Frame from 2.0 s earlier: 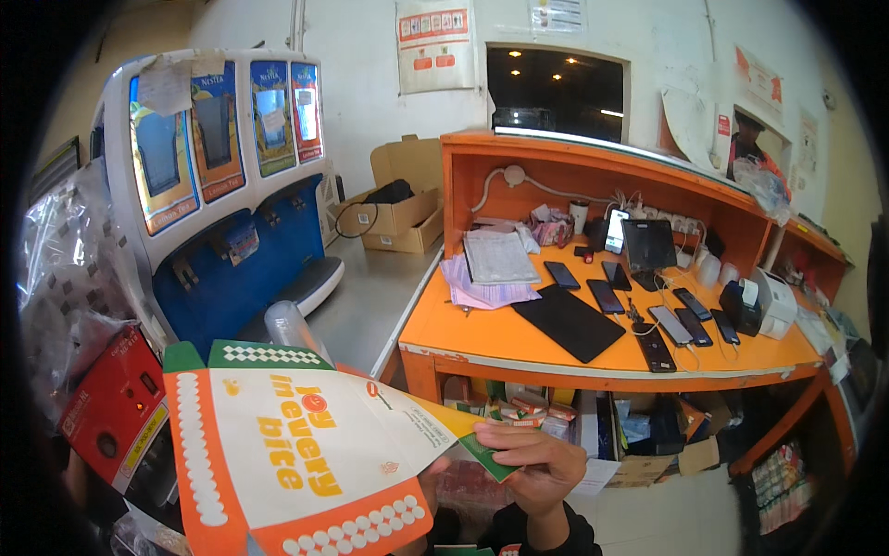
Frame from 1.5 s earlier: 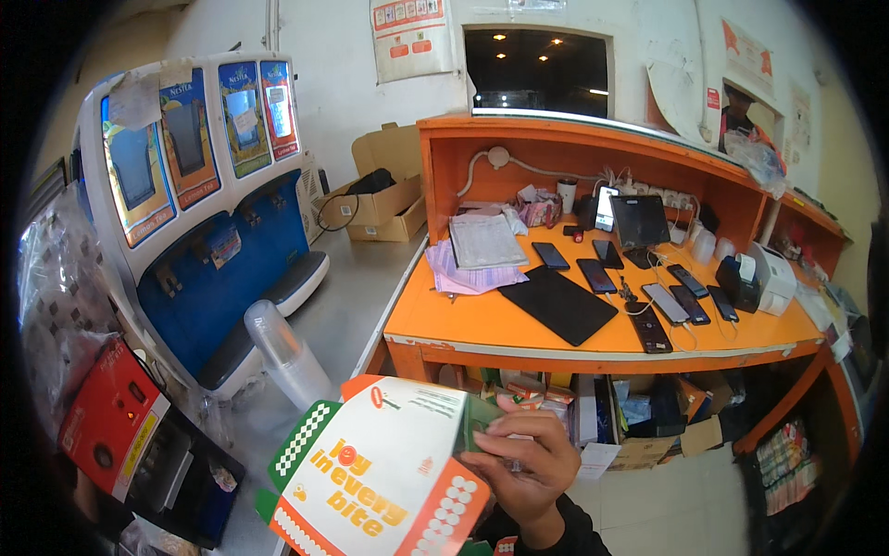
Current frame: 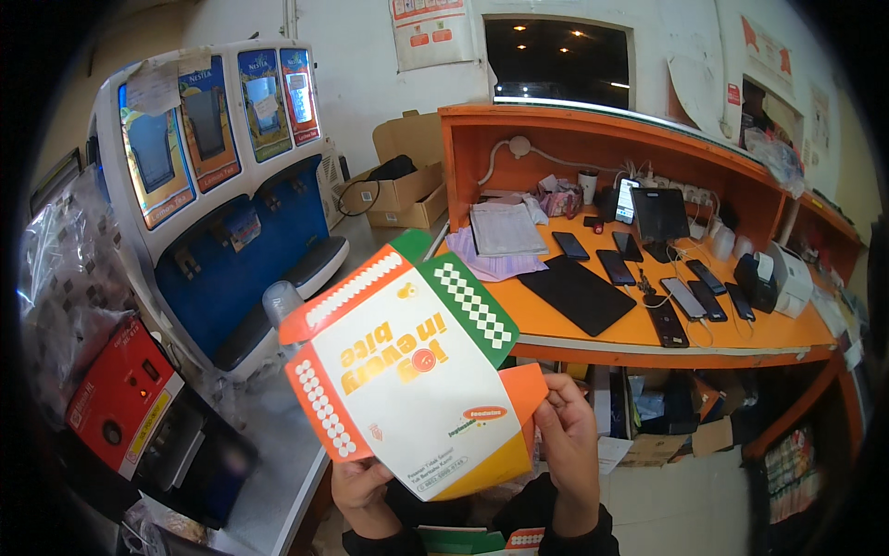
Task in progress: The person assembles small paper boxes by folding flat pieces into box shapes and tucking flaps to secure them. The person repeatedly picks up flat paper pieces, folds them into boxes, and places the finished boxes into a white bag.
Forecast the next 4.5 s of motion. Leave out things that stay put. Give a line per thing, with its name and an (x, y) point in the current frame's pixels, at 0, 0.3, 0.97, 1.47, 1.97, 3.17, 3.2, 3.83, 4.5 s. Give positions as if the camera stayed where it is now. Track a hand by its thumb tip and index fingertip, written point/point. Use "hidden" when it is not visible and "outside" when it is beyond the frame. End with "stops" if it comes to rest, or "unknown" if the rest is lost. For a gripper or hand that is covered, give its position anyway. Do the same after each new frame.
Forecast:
printed paper food box: (414, 373) (434, 356) (401, 355) (432, 378) (484, 395) (414, 430) (418, 425) (460, 458) (451, 451)
left hand: (394, 475)/(377, 412) (380, 445)/(380, 393) (396, 416)/(388, 384) (410, 435)/(400, 399) (462, 417)/(429, 384) (450, 454)/(442, 454) (445, 457)/(435, 450) (416, 439)/(414, 459) (422, 436)/(394, 419)
right hand: (533, 402)/(528, 384) (542, 409)/(552, 404) (498, 428)/(516, 425) (502, 446)/(507, 399) (468, 416)/(473, 394) (454, 459)/(456, 449) (450, 458)/(452, 448) (473, 426)/(476, 422) (467, 446)/(471, 429)

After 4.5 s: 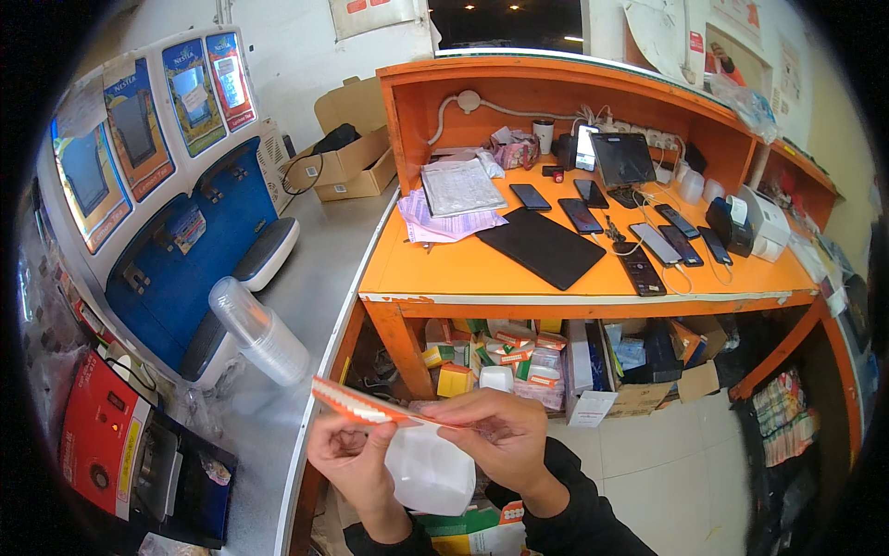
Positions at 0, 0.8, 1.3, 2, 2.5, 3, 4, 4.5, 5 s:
printed paper food box: (417, 442) (402, 427) (436, 373) hidden hidden hidden hidden hidden hidden
large stack of flat box blanks: (469, 532) (469, 532) (469, 532) (469, 532) (469, 532) outside outside outside outside
left hand: (383, 429)/(352, 413) (415, 421)/(402, 417) (428, 404)/(421, 393) (403, 508)/(390, 490) (411, 538)/(400, 526) (392, 538)/(381, 526) outside outside outside
right hand: (434, 434)/(434, 416) (429, 429)/(431, 408) (432, 414)/(451, 361) (510, 363)/(526, 353) (441, 546)/(430, 512) (451, 528)/(447, 513) (478, 551)/(444, 523) outside/(454, 547) outside

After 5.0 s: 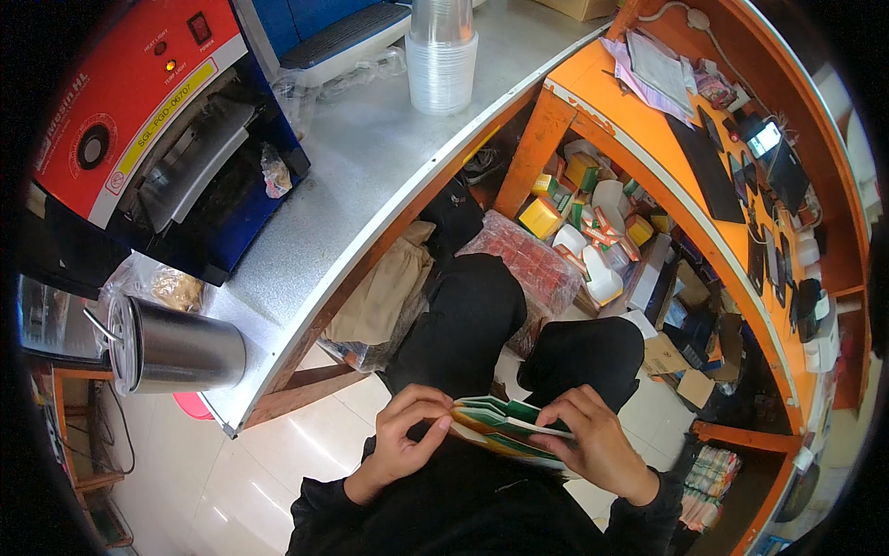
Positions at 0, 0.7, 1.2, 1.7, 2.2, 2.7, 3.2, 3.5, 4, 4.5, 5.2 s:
large stack of flat box blanks: (507, 434) (526, 401) (441, 356) stops
thin bunch of flat box blanks: (511, 442) (792, 329) (540, 389) (539, 405) (516, 417) (557, 429) stops
small clear plastic snack packet: (275, 172) (275, 172) (275, 172) (275, 172) (275, 172) (287, 176) (551, 326) (576, 359) (570, 366) (564, 355) (536, 362)
small pale snack piece: hidden hidden hidden hidden hidden hidden hidden hidden hidden (562, 342) (561, 368)
left hand: (448, 414)/(448, 413) (453, 363)/(438, 335) (451, 341)/(450, 311) (462, 355)/(461, 327) (355, 275)/(319, 245) (294, 182)/(278, 177) (526, 324)/(535, 305) (568, 371)/(573, 334) (553, 376)/(558, 334) (554, 359)/(542, 317) (526, 368)/(527, 334)
right hand: (542, 441)/(546, 420) (821, 418)/(828, 409) (496, 440)/(488, 418) (496, 373)/(503, 338) (504, 377)/(511, 364) (509, 373)/(514, 356) (572, 352)/(603, 311) (585, 358)/(610, 316) (582, 365)/(605, 340) (584, 364)/(597, 351) (570, 380)/(576, 362)

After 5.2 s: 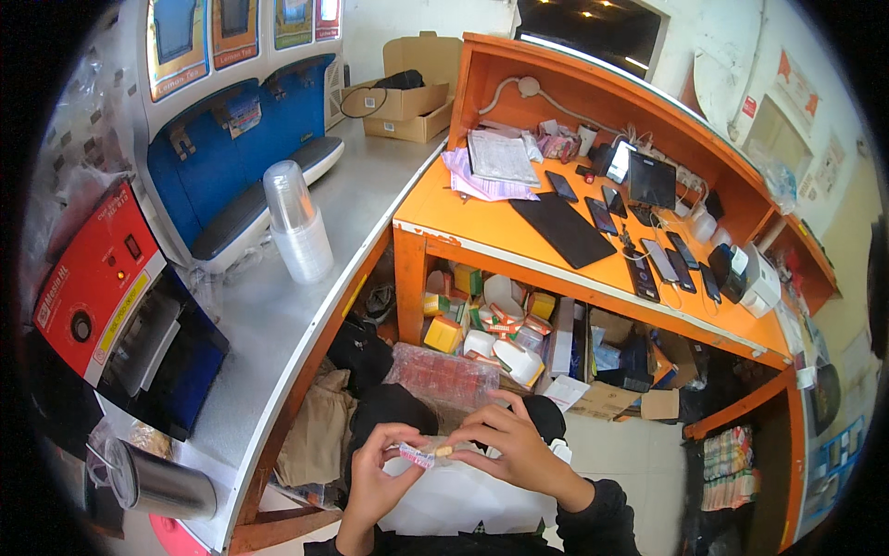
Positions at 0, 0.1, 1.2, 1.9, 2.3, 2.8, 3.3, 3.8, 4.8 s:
printed paper food box: hidden hidden hidden hidden hidden (437, 464) (466, 240) (450, 292) (392, 268)
thin bunch of flat box blanks: (465, 500) (465, 500) (465, 500) (461, 486) (461, 489) (462, 469) stops
small clear plastic snack packet: (421, 453) (423, 450) (201, 342) stops
left hand: (425, 461)/(413, 435) (416, 461)/(408, 438) (205, 342)/(195, 348) (390, 482)/(373, 455) (393, 486)/(377, 457) (395, 475)/(374, 456) (452, 329)/(424, 288) (466, 316)/(464, 298) (416, 312)/(406, 301)
right hand: (457, 458)/(453, 444) (467, 469)/(467, 450) (515, 518)/(505, 510) (485, 451)/(476, 433) (426, 472)/(424, 440) (495, 413)/(499, 408) (469, 350)/(478, 343) (476, 309)/(489, 307) (430, 347)/(430, 309)

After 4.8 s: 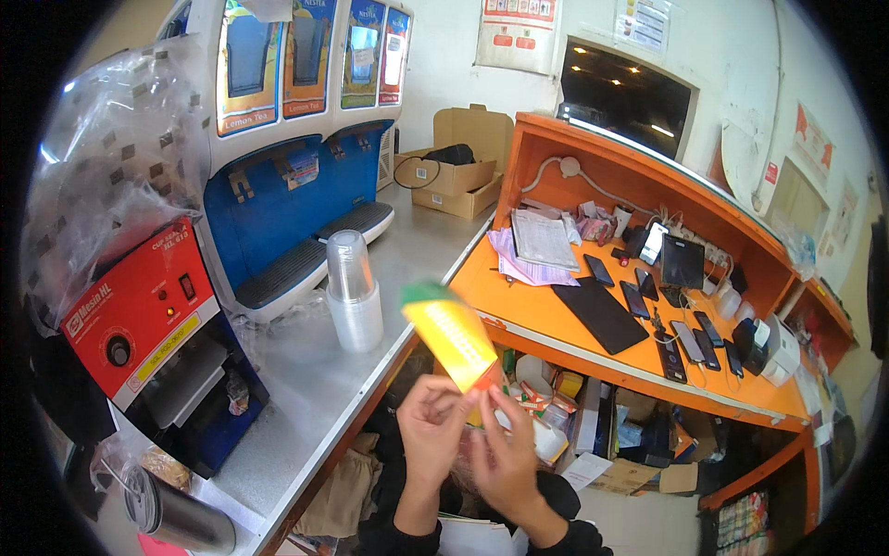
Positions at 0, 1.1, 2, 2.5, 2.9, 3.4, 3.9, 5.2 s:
printed paper food box: (458, 354) (520, 404) (515, 427) (479, 415) (487, 366) (437, 376) (420, 405) (449, 391)
left hand: (478, 397)/(468, 386) (500, 384)/(488, 387) (477, 408)/(475, 426) (491, 420)/(481, 429) (513, 447)/(508, 452) (471, 400)/(474, 381) (477, 414)/(462, 388) (480, 412)/(464, 397)
right hand: (486, 429)/(492, 396) (509, 426)/(514, 418) (493, 448)/(497, 441) (484, 437)/(490, 424) (520, 419)/(519, 403) (510, 427)/(508, 411) (512, 417)/(519, 413) (492, 435)/(499, 404)

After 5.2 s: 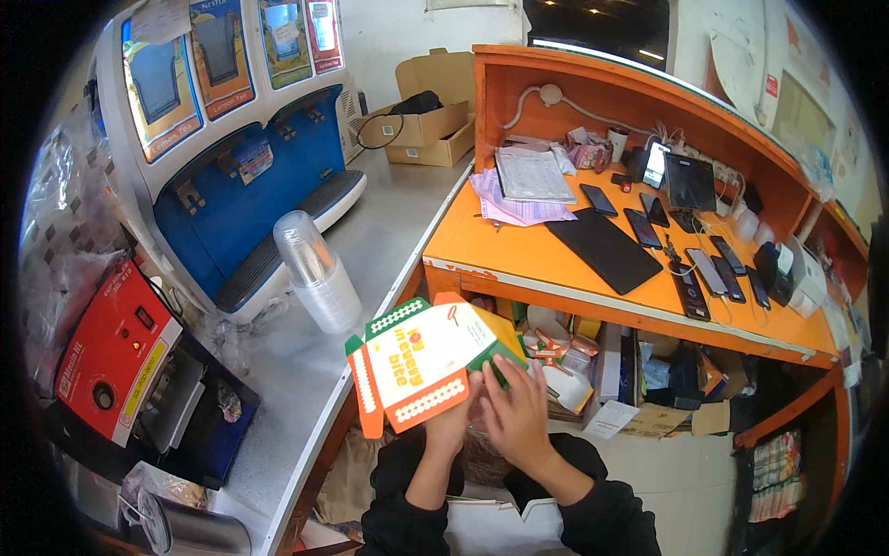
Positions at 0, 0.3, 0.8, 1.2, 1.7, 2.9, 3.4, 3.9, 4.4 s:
printed paper food box: (433, 359) (473, 328) (461, 331) (452, 320) (473, 333) (485, 370) (492, 381) (485, 374) (512, 374)
left hand: (473, 377)/(454, 361) (441, 362)/(454, 342) (445, 356)/(446, 344) (438, 360)/(438, 341) (452, 371)/(450, 351) (474, 376)/(469, 378) (483, 383)/(477, 385) (489, 389)/(485, 391) (492, 384)/(488, 384)
right hand: (488, 402)/(489, 368) (554, 338)/(543, 330) (533, 382)/(540, 378) (526, 379)/(531, 375) (536, 374)/(530, 344) (501, 395)/(501, 393) (499, 395)/(505, 387) (501, 400)/(505, 391) (507, 395)/(511, 391)

